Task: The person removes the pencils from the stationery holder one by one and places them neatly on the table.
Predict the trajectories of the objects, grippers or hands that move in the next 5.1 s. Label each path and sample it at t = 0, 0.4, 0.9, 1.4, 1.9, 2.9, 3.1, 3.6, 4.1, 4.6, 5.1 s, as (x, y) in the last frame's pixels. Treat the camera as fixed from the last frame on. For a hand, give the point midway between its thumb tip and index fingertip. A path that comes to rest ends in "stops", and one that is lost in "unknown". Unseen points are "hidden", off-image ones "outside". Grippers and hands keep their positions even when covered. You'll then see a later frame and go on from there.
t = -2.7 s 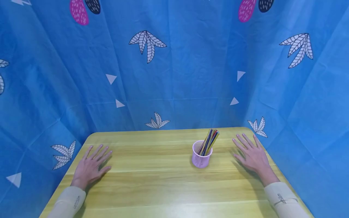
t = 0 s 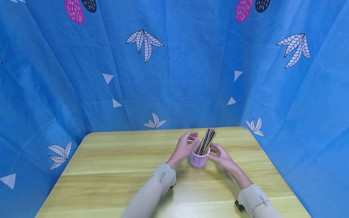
yellow pencil: hidden hidden hidden hidden (202, 140) (202, 140) (202, 139) (200, 136) (196, 133) (190, 134) (184, 137)
left hand: (199, 136) (204, 135) (205, 136) (205, 138) (204, 138) (205, 135) (204, 134) (202, 129) (198, 126) (191, 127) (185, 129)

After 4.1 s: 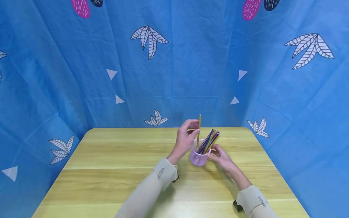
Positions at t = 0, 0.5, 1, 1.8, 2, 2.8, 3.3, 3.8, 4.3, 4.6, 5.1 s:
yellow pencil: (198, 132) (191, 134) (184, 136) (178, 141) (178, 143) (177, 152) (176, 156) (176, 157) (177, 158) stops
left hand: (201, 125) (194, 127) (188, 128) (182, 132) (181, 134) (178, 142) (178, 144) (178, 145) (178, 146) stops

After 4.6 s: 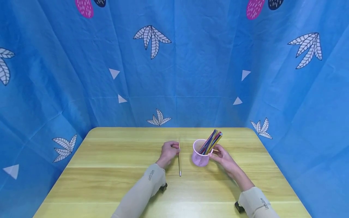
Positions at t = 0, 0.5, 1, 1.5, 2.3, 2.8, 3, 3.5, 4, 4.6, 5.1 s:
left hand: (181, 147) (181, 148) (180, 149) (180, 150) (182, 147) (195, 137) (202, 135) (211, 138) (215, 140) (218, 141) (217, 142)

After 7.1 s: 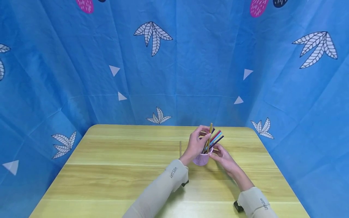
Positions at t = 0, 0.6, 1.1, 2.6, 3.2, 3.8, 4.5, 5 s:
yellow pencil: (208, 139) (205, 136) (199, 132) (176, 144) (175, 150) (177, 153) (180, 155) (179, 157)
left hand: (212, 132) (206, 126) (200, 123) (178, 132) (176, 139) (178, 142) (180, 144) (180, 146)

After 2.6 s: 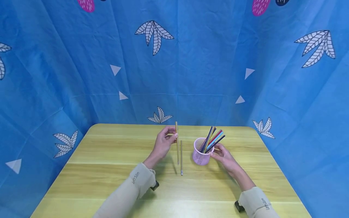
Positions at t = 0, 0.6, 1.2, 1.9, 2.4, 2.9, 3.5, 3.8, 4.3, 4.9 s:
yellow pencil: (177, 144) (178, 147) (180, 151) (183, 153) (183, 156) stops
left hand: (179, 132) (177, 138) (179, 142) (181, 143) (181, 145) (182, 147) (182, 147) (181, 147) (181, 146) (194, 138)

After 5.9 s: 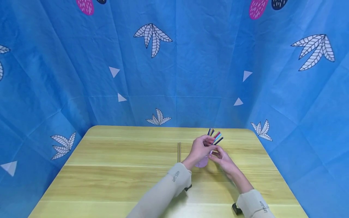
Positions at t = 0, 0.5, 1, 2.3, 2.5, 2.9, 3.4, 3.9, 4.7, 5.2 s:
dark blue pencil: (216, 144) (216, 143) (213, 142) (207, 139) (206, 137) (200, 134) (189, 133) (178, 137) (172, 145) (172, 151)
left hand: (217, 143) (216, 143) (214, 141) (209, 131) (207, 129) (200, 126) (190, 126) (178, 128) (173, 134) (174, 140)

